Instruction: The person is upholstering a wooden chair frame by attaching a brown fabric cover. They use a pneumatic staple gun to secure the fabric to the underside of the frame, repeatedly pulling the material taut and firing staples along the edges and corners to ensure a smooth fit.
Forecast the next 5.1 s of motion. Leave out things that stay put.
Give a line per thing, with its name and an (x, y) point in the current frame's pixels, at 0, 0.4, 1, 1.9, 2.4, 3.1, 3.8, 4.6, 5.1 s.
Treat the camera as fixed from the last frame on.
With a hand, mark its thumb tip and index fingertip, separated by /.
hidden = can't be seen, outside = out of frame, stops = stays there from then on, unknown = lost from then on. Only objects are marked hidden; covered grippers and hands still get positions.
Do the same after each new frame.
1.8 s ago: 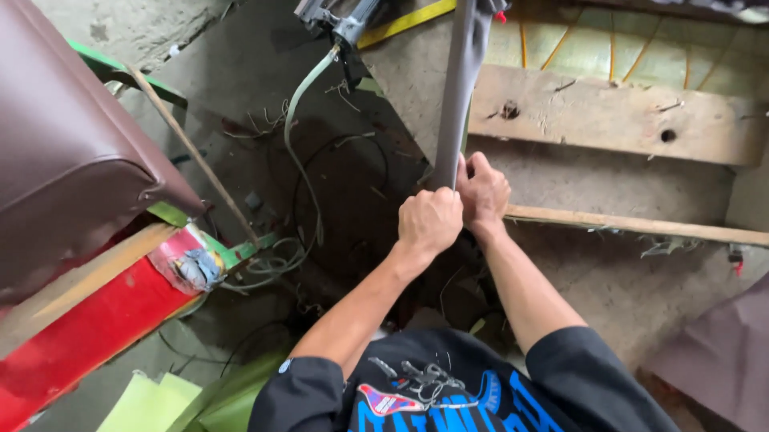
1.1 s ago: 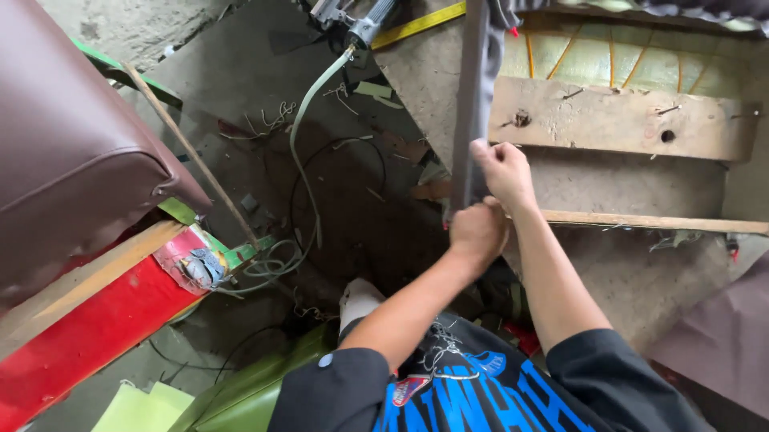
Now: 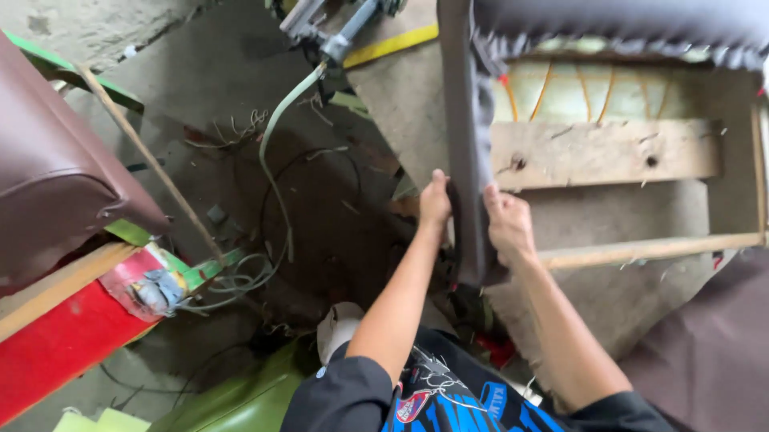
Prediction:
wooden chair frame: (607, 132) (629, 133) (611, 128) (568, 146) (588, 137) (581, 144) (585, 134) (595, 134) (591, 135)
brown fabric cover: (471, 96) (475, 100) (448, 97) (444, 74) (441, 86) (444, 93) (444, 86) (455, 70) (450, 72)
pneumatic staple gun: (336, 22) (336, 22) (336, 22) (318, 11) (395, 214) (418, 227) (400, 199) (384, 173) (381, 147)
left hand: (442, 169)/(455, 178) (451, 162)/(459, 178) (423, 213)/(427, 223) (334, 34)/outside (424, 226)/(425, 220) (462, 238)/(455, 233) (439, 210)/(436, 209) (420, 187)/(413, 188) (417, 159)/(411, 161)
right hand: (496, 187)/(489, 212) (499, 208)/(492, 232) (460, 174)/(452, 199) (446, 190)/(445, 213) (448, 191)/(448, 214) (456, 186)/(447, 211) (461, 182)/(453, 205) (444, 146)/(450, 149) (451, 150)/(452, 155)

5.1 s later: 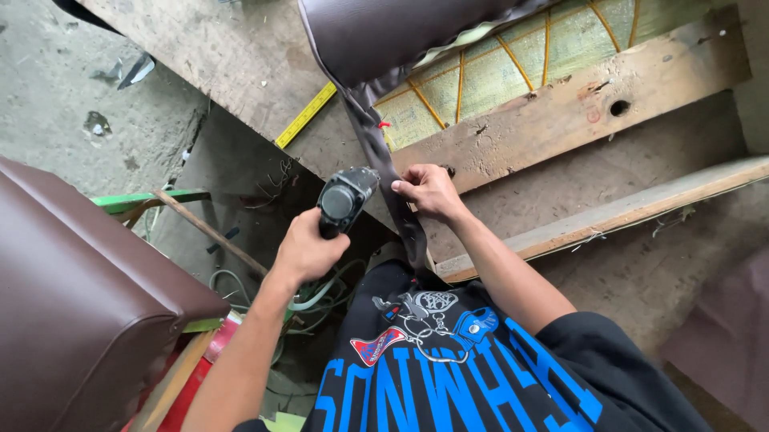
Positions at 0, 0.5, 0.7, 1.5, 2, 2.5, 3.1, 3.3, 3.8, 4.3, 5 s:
wooden chair frame: (541, 114) (543, 116) (542, 114) (535, 121) (518, 129) (520, 124) (520, 159) (524, 152) (526, 147) (518, 156) (518, 158)
brown fabric cover: (364, 120) (363, 118) (363, 120) (365, 121) (371, 122) (379, 151) (393, 199) (392, 209) (396, 213) (403, 199) (402, 199)
pneumatic staple gun: (341, 204) (359, 196) (354, 199) (299, 170) (296, 82) (316, 92) (316, 92) hidden hidden hidden hidden
left hand: (337, 239)/(335, 241) (351, 224)/(354, 221) (352, 226)/(356, 222) (307, 204)/(298, 180) (322, 102)/(288, 82) (411, 285)/(403, 269) (428, 283)/(428, 291) (429, 293)/(431, 298) (451, 293)/(449, 298) (458, 282)/(458, 283) (424, 278)/(419, 277)
right hand: (396, 189)/(400, 192) (397, 186)/(399, 184) (397, 184)/(400, 183) (413, 220)/(431, 220) (402, 277)/(432, 281) (424, 270)/(434, 270) (442, 285)/(429, 253) (446, 273)/(435, 251) (453, 267)/(447, 253) (428, 264)/(444, 259) (426, 260)/(455, 264)

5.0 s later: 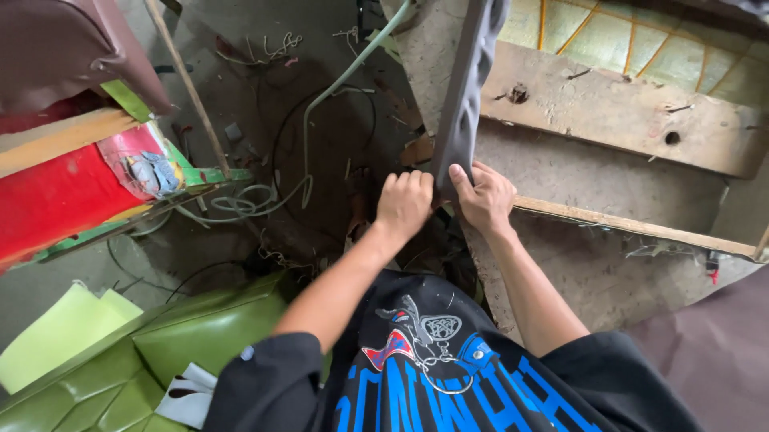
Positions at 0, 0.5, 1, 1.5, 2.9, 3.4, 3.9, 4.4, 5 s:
wooden chair frame: (619, 106) (609, 109) (621, 106) (647, 99) (627, 117) (628, 116) (633, 113) (646, 114) (627, 107)
brown fabric cover: (469, 94) (468, 97) (465, 96) (466, 68) (461, 51) (460, 53) (458, 54) (458, 58) (466, 15)
pneumatic staple gun: hidden hidden hidden outside (389, 176) (412, 174) (428, 191) (437, 200) (347, 70)
left hand: (428, 190)/(425, 185) (416, 197)/(424, 197) (418, 204)/(424, 198) outside (403, 193)/(403, 189) (424, 194)/(419, 193) (433, 215)/(430, 210) (436, 226)/(432, 219) (357, 97)/(347, 60)
right hand: (451, 167)/(470, 190) (455, 163)/(472, 193) (456, 170)/(473, 193) (458, 175)/(470, 196) (464, 188)/(472, 202) (464, 190)/(475, 201) (466, 193)/(480, 207) (465, 197)/(481, 207) (452, 214)/(465, 193)

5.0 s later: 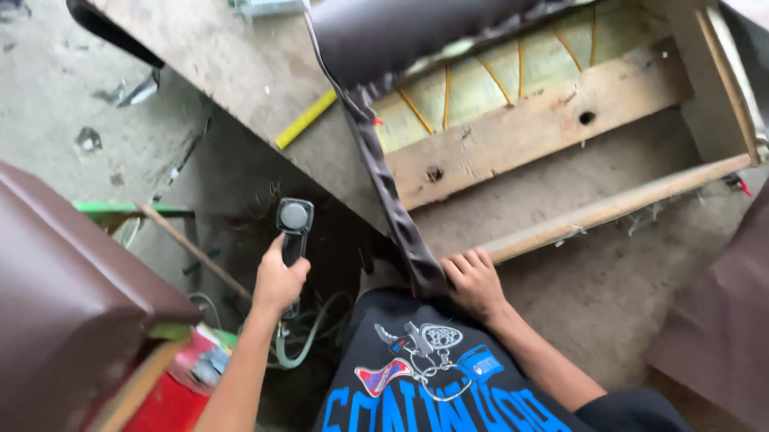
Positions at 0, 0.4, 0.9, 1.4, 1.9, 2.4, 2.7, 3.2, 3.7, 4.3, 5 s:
wooden chair frame: (523, 120) (510, 96) (497, 108) (505, 95) (506, 142) (496, 131) (502, 138) (488, 161) (442, 180) (441, 179) (428, 174)
brown fabric cover: (363, 126) outside outside outside (561, 19) (520, 11) (369, 107) (372, 138) (384, 149) (385, 152) (388, 139)
pneumatic staple gun: (292, 234) (251, 102) (261, 88) stops
left hand: (302, 257)/(287, 230) (264, 119)/(242, 96) (334, 110)/(317, 93) (359, 131)/(349, 107) (361, 109)/(349, 76) (326, 214)/(313, 169) (327, 215)/(320, 184) (340, 227)/(331, 212) (339, 214)/(338, 202) (328, 226)/(329, 222) (339, 226)/(336, 227)
right hand: (441, 280)/(439, 259) (389, 240)/(378, 221) (633, 201)/(693, 199) (682, 187)/(709, 189) (637, 267)/(663, 279) (349, 225)/(361, 192) (373, 228)/(373, 217) (346, 234)/(363, 211) (338, 229)/(361, 220) (349, 227)/(363, 218) (326, 224)/(355, 217)

